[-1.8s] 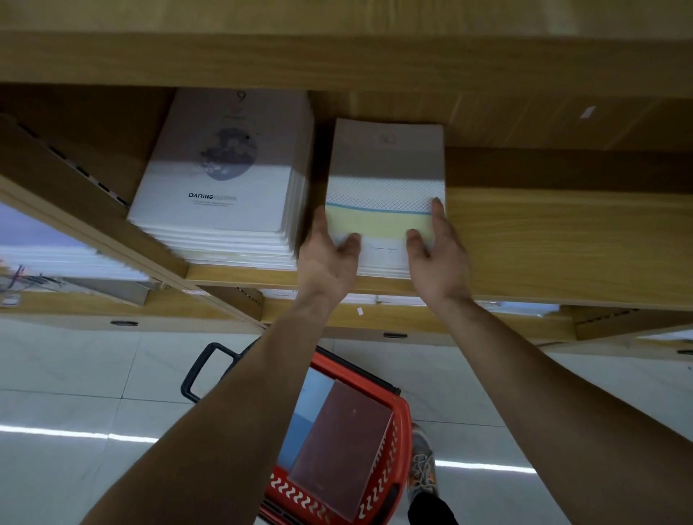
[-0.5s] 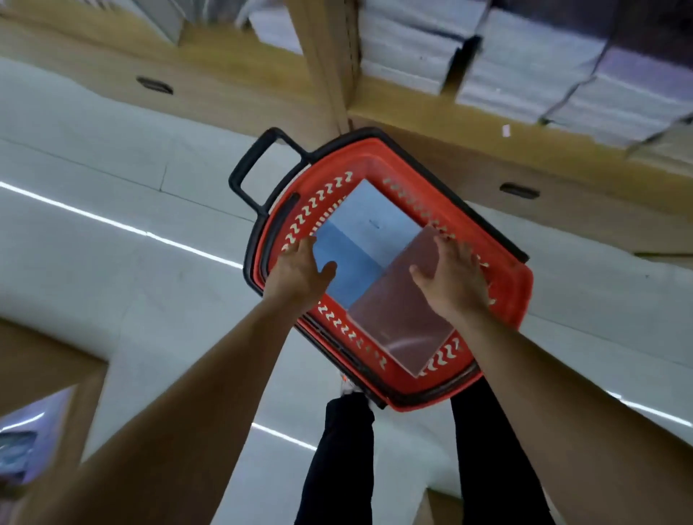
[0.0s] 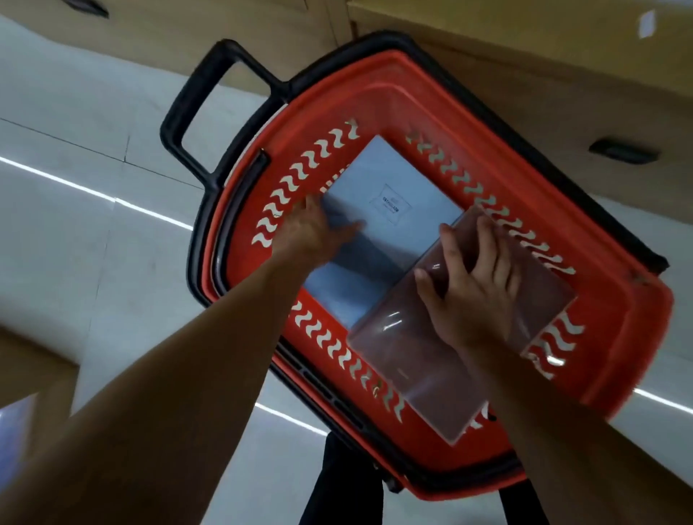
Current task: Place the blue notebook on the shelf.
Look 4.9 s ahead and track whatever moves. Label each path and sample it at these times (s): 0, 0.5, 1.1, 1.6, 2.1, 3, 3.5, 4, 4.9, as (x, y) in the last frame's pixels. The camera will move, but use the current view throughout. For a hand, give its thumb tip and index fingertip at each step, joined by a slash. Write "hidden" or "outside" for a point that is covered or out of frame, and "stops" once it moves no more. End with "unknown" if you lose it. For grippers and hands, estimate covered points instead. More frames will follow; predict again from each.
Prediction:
two-tone blue notebook: (374, 233) (374, 232) (370, 230) (295, 233) (203, 298) (192, 305) hidden hidden hidden
left hand: (359, 225)/(317, 192) (360, 226)/(321, 196) (347, 244)/(343, 192) (257, 262)/(249, 198) (172, 347)/(150, 329) (145, 345)/(72, 305) unknown
right hand: (421, 269)/(448, 227) (422, 267)/(449, 224) (421, 267)/(450, 223) (335, 277)/(403, 230) (223, 315)/(273, 243) (230, 306)/(253, 272) unknown

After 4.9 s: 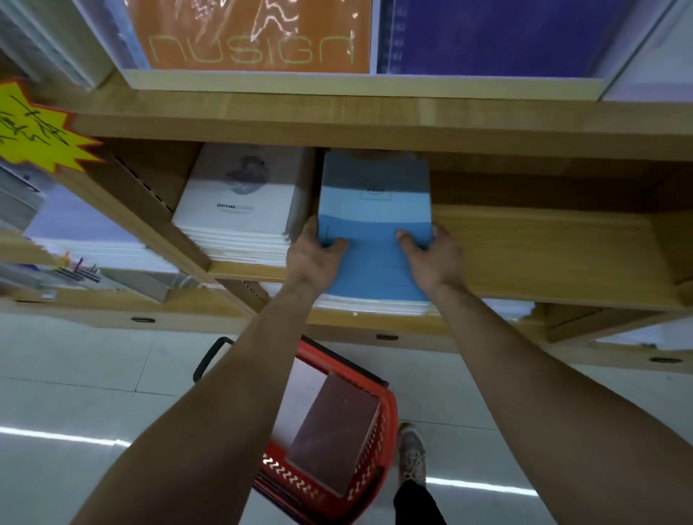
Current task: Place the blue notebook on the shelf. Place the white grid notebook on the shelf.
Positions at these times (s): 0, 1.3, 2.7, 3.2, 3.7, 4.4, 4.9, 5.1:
two-tone blue notebook: (375, 223) (368, 188) stops
white grid notebook: (300, 401) (300, 401) (300, 401) (300, 401) (300, 400) (296, 399) (278, 410) (314, 424)
left hand: (339, 235)/(327, 221) (338, 214)/(319, 213) (255, 420)/(245, 393) (282, 408)/(266, 390) (295, 398)/(269, 378) (286, 401)/(275, 385) (267, 417)/(255, 404) (298, 428)/(287, 415)
right hand: (401, 229)/(410, 228) (401, 221)/(428, 200) (314, 407)/(332, 380) (311, 415)/(327, 385) (313, 413)/(330, 389) (315, 414)/(329, 389) (320, 427)/(339, 412) (349, 436)/(361, 436)

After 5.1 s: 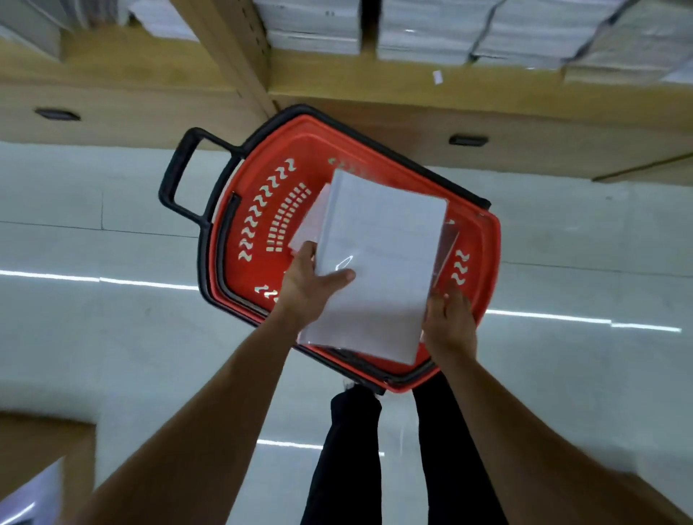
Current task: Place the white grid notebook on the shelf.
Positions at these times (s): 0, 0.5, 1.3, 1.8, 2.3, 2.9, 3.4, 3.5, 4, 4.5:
white grid notebook: (377, 265) (392, 267) (378, 269) (379, 266) (372, 267) (343, 241) outside hidden hidden outside
left hand: (354, 270)/(331, 253) (375, 262)/(356, 240) (351, 272)/(335, 256) (364, 274)/(341, 251) (356, 276)/(345, 254) (317, 258)/(290, 236) unknown
right hand: (438, 281)/(445, 280) (417, 305)/(437, 286) (383, 282)/(432, 262) (378, 281)/(423, 267) (375, 275)/(398, 262) (365, 243)/(401, 211) unknown

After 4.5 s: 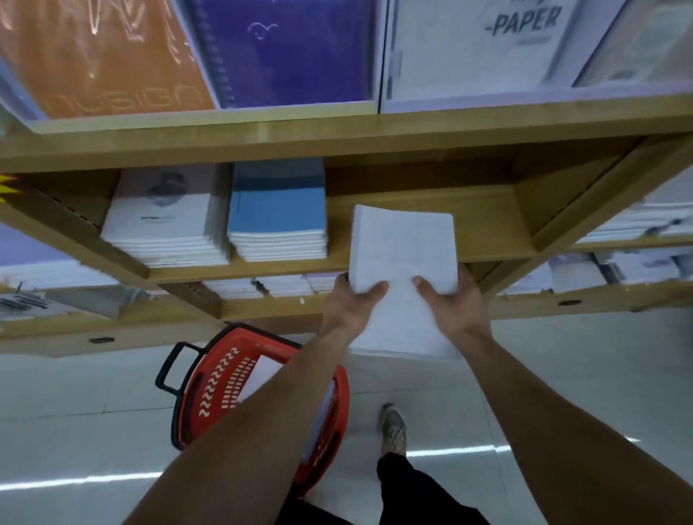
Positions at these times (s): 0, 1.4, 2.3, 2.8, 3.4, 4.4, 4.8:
white grid notebook: (403, 279) (386, 198) (402, 204) (350, 211) (288, 202) (277, 196) (278, 188)
maroon notebook stack: hidden hidden hidden (404, 203) (404, 203) (404, 203) (386, 196)
left hand: (386, 282)/(366, 278) (369, 211)/(354, 209) (383, 220)/(364, 198) (310, 224)/(307, 197) (249, 223)/(232, 206) (244, 213)/(226, 188) (370, 263)/(348, 239)
right hand: (415, 274)/(441, 260) (405, 209)/(425, 201) (411, 225)/(433, 204) (391, 220)/(407, 203) (304, 227)/(321, 201) (305, 234)/(317, 200) (404, 247)/(420, 214)

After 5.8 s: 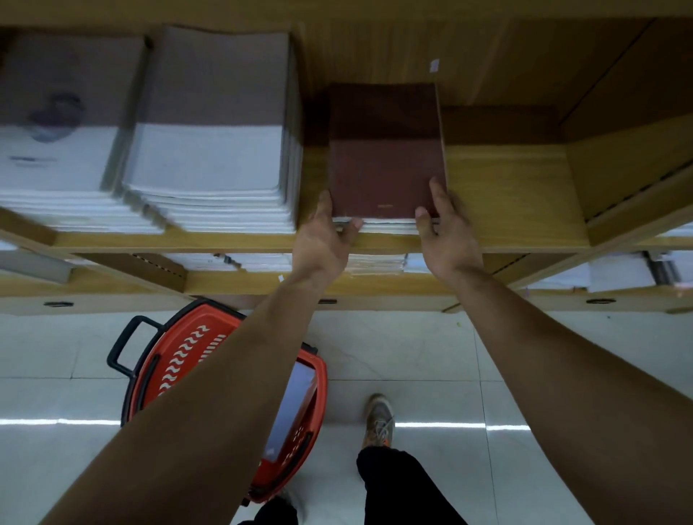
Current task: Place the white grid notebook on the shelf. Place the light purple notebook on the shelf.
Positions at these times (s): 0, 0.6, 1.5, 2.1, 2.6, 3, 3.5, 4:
light purple notebook stack: (290, 409) (290, 409) (286, 397) (275, 385) (272, 384) (272, 386) (266, 385) (247, 382)
left hand: (361, 217)/(337, 197) (194, 398)/(187, 372) (245, 390)/(245, 374) (245, 391)/(240, 375) (243, 389)/(235, 371) (244, 397)/(234, 372) (234, 391)/(225, 370) (207, 401)/(191, 377)
right hand: (419, 206)/(437, 176) (284, 376)/(308, 352) (269, 400)/(302, 387) (253, 403)/(289, 380) (253, 393)/(288, 380) (254, 394)/(289, 380) (248, 393)/(279, 377) (228, 397)/(261, 370)

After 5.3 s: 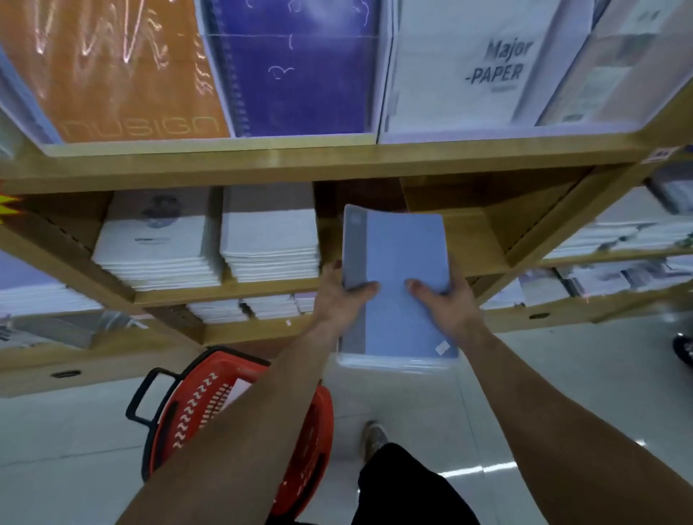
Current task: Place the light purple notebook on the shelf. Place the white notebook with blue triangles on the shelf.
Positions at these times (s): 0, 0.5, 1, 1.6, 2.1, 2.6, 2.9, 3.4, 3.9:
light purple notebook stack: (395, 284) (394, 218) (393, 218) (386, 210) (384, 213) (388, 210) (378, 205) hidden hidden
left hand: (381, 287)/(353, 268) (381, 218)/(361, 207) (381, 235)/(355, 231) (371, 224)/(348, 215) (367, 231)/(346, 223) (367, 257)/(342, 247) (310, 333)/(293, 310) (192, 434)/(184, 408) (215, 440)/(204, 424)
right hand: (406, 278)/(427, 255) (399, 208)/(409, 205) (409, 228)/(413, 225) (407, 210)/(410, 206) (404, 218)/(410, 210) (404, 242)/(421, 240) (359, 318)/(386, 301) (260, 407)/(287, 378) (267, 433)/(283, 412)

